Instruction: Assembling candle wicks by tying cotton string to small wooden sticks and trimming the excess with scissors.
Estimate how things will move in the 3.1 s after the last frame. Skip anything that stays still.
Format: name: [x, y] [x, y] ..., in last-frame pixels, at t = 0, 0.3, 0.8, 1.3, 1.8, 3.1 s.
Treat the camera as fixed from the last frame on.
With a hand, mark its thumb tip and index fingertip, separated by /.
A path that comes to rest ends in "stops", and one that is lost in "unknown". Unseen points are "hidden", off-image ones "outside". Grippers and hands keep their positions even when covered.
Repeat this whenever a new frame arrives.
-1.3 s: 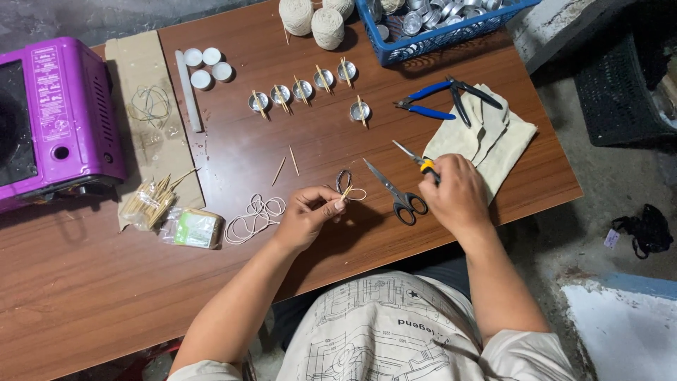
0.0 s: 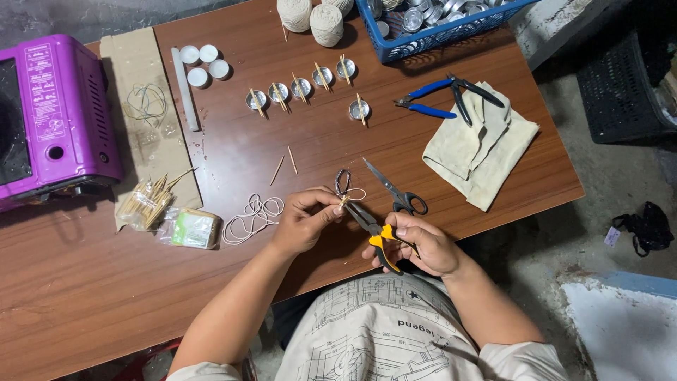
left hand: [345, 208]/[344, 209] [345, 209]/[345, 209] [346, 211]/[345, 211] [348, 212]/[347, 213] [354, 214]/[353, 214] [340, 210]/[343, 177]
right hand: [398, 231]/[389, 238] [398, 232]/[388, 238] [398, 232]/[386, 238] [397, 229]/[385, 235] [393, 223]/[379, 225] [376, 234]/[369, 241]

